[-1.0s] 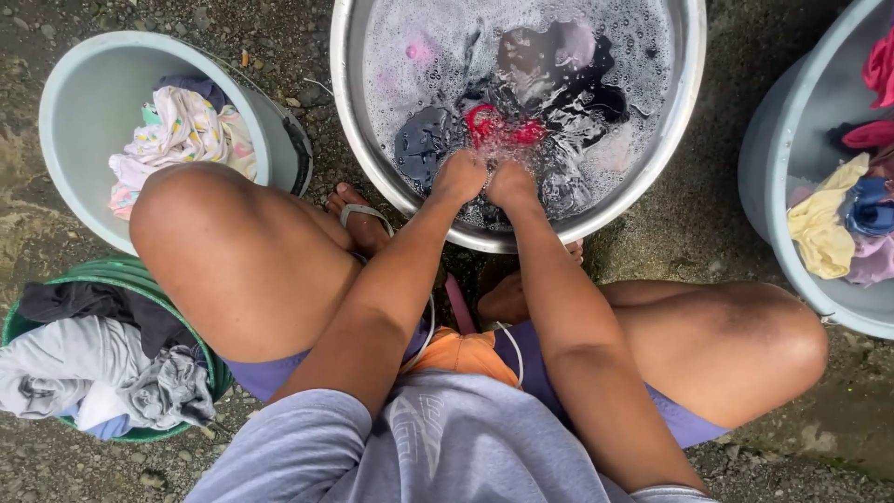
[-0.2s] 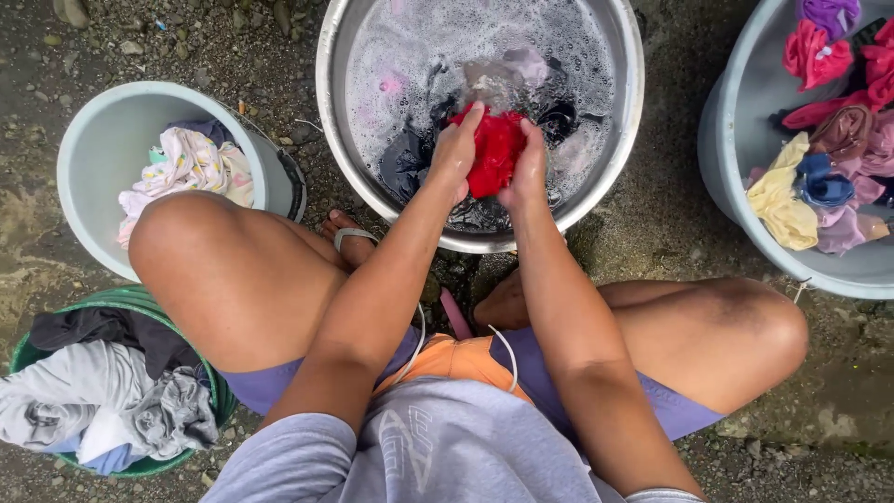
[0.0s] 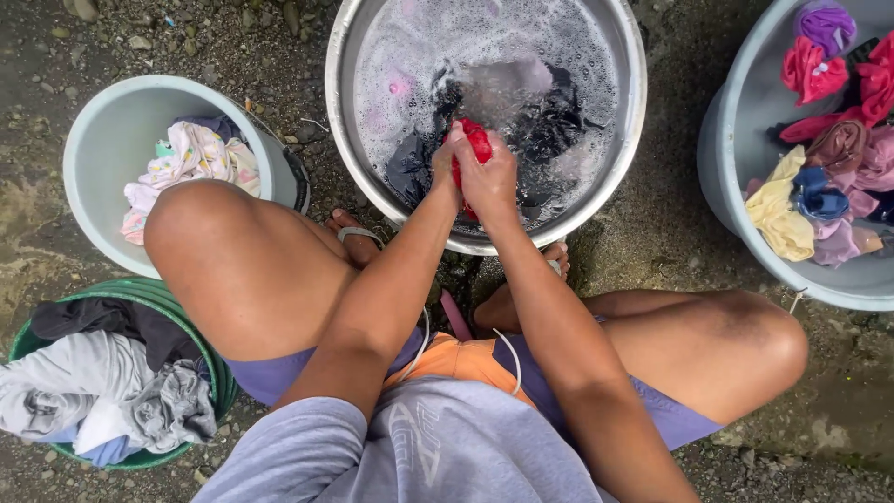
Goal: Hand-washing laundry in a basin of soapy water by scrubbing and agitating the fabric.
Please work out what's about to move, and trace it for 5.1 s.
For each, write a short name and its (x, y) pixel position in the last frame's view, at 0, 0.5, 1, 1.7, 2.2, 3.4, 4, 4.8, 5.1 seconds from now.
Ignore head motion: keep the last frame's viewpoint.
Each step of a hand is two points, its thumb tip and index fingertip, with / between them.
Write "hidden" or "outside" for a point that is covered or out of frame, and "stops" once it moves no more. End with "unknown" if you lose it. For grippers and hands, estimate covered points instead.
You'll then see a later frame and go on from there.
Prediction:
small red garment: (472, 148) (507, 143) (489, 143) (531, 116) (475, 149) (488, 149) (465, 132) (471, 158) (470, 148)
left hand: (482, 120)/(474, 144) (483, 114)/(466, 127) (479, 161)/(472, 172) (537, 67)/(549, 79) (491, 102)/(501, 122) (494, 130)/(476, 133) (480, 121)/(487, 132) (429, 121)/(431, 153) (470, 168)/(457, 169)
right hand: (474, 125)/(481, 141) (569, 124)/(571, 124) (484, 161)/(492, 142) (563, 91)/(532, 90) (450, 132)/(470, 151) (492, 157)/(495, 162) (447, 130)/(458, 140) (501, 170)/(505, 157) (474, 185)/(486, 149)

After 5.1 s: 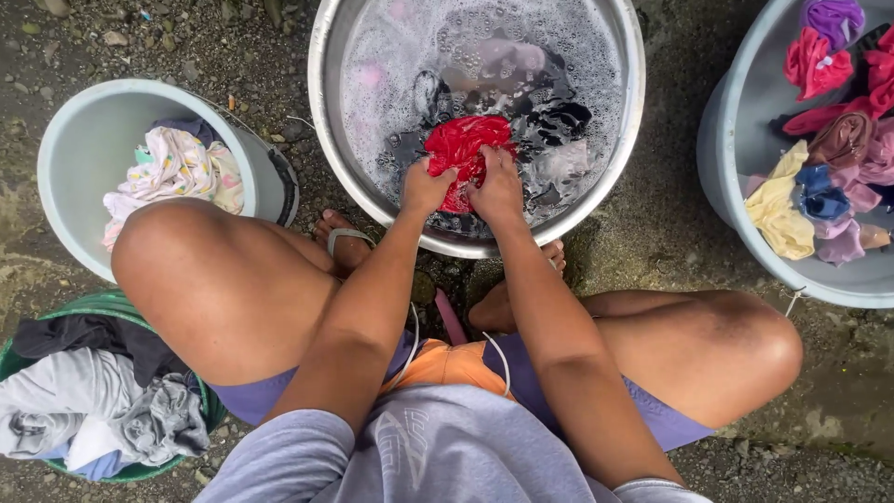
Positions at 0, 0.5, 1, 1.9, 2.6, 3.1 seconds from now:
small red garment: (465, 151) (464, 158) (516, 156) (492, 154) (497, 145) (522, 143)
left hand: (465, 172)/(452, 173) (453, 190)/(444, 187) (526, 130)/(529, 142) (458, 117)/(458, 141) (478, 169)/(472, 184) (520, 99)/(535, 110)
right hand: (470, 190)/(482, 153) (465, 203)/(474, 201) (522, 142)/(508, 143) (553, 148)/(568, 123) (482, 177)/(487, 165) (521, 123)/(513, 128)

